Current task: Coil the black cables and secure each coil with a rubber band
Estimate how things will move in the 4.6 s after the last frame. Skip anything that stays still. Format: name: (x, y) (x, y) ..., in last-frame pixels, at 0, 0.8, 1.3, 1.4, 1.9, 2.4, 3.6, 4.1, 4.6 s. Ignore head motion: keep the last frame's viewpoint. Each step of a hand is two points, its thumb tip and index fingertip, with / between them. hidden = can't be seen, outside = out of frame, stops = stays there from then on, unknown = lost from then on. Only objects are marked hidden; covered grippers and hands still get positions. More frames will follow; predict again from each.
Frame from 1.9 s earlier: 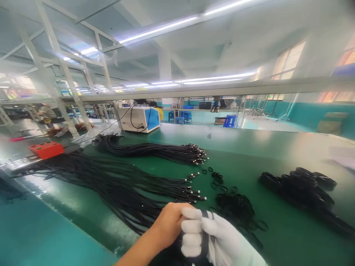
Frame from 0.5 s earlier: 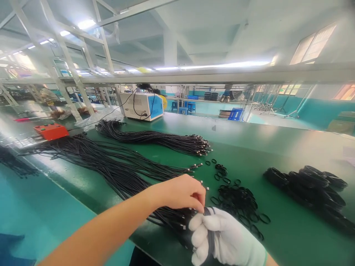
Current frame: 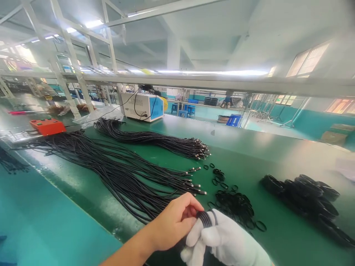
black cable: (205, 224) (216, 244) (209, 241) (214, 239) (213, 218) (211, 221) (242, 197) (244, 214) (230, 209)
black rubber band: hidden hidden hidden hidden hidden hidden (221, 193) (223, 218) (214, 199)
left hand: (197, 219)/(203, 215) (211, 236)/(231, 233) (201, 222)/(220, 227) (202, 221)/(220, 226) (201, 205)/(211, 198) (202, 209)/(202, 204) (216, 193)/(214, 197) (210, 200)/(211, 208) (210, 232)/(217, 206)

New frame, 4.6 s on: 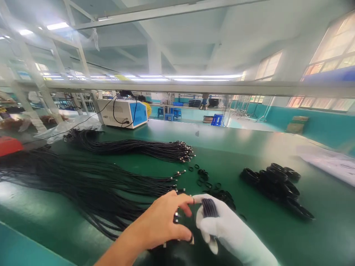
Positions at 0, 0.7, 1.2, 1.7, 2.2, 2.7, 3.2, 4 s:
black cable: (210, 212) (206, 226) (214, 221) (204, 220) (197, 211) (191, 209) (190, 211) (195, 213)
black rubber band: (194, 205) (197, 240) (205, 215) hidden hidden hidden hidden hidden
left hand: (190, 243)/(197, 212) (186, 222)/(190, 235) (203, 211)/(199, 203) (194, 206)/(211, 202) (190, 201)/(196, 195) (192, 204)/(189, 207) (179, 206)/(192, 197) (187, 211)/(196, 193)
right hand: (201, 225)/(192, 201) (198, 249)/(195, 221) (220, 242)/(202, 212) (211, 199)/(185, 211) (203, 197)/(188, 203) (191, 218)/(185, 201) (190, 224)/(184, 204) (201, 199)/(181, 212)

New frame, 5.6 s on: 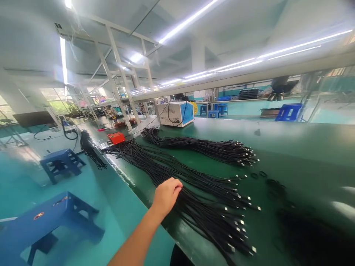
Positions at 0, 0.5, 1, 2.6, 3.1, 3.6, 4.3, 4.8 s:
black cable: hidden hidden (239, 184) (311, 233) (295, 246) (306, 232) (295, 230) (286, 258)
left hand: (180, 188)/(183, 191) (200, 179)/(203, 180) (228, 170)/(232, 173) (266, 229)/(264, 230) (262, 202)/(266, 213) (282, 254)/(269, 256) (247, 236)/(250, 242) (264, 223)/(266, 228)

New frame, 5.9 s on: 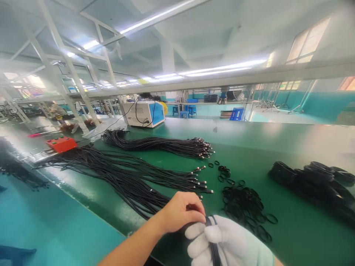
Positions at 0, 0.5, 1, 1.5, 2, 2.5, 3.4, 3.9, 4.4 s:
black cable: (212, 238) (225, 200) (210, 217) (210, 224) (219, 232) (209, 219) (217, 232) (223, 241) (207, 235)
left hand: (206, 217)/(205, 218) (196, 206)/(201, 210) (207, 214)/(200, 212) (199, 191)/(204, 197) (211, 215)/(212, 214) (198, 219)/(204, 214) (205, 224)/(215, 222) (213, 230)/(226, 227) (200, 221)/(215, 223)
right hand: (211, 236)/(199, 237) (228, 182)/(217, 175) (205, 204)/(200, 205) (205, 215)/(198, 215) (220, 227)/(205, 232) (209, 232)/(197, 246) (213, 258)/(201, 252) unknown

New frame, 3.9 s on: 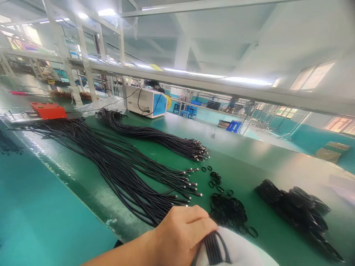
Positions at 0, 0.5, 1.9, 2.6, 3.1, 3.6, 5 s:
black cable: (215, 248) (201, 239) (207, 220) (211, 219) (207, 222) (260, 198) (232, 202)
black rubber band: hidden hidden hidden hidden hidden (221, 190) (215, 204)
left hand: (206, 235)/(220, 234) (195, 224)/(211, 228) (200, 206)/(199, 204) (197, 205)/(201, 200) (197, 209)/(202, 212) (216, 189)/(218, 191) unknown

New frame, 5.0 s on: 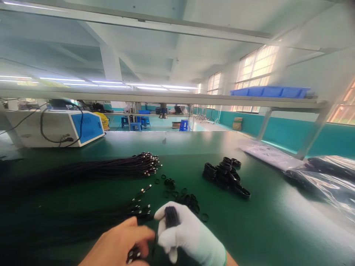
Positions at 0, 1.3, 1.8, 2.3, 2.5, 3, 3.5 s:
black cable: (172, 222) (170, 244) (162, 244) (157, 236) (152, 238) (148, 243) (147, 251)
black rubber band: (154, 240) (164, 240) hidden hidden hidden hidden hidden
right hand: (164, 254)/(158, 220) (174, 265)/(159, 235) (171, 209)/(146, 238) (163, 214)/(148, 233) (153, 225)/(146, 225) outside/(141, 238) outside/(137, 248)

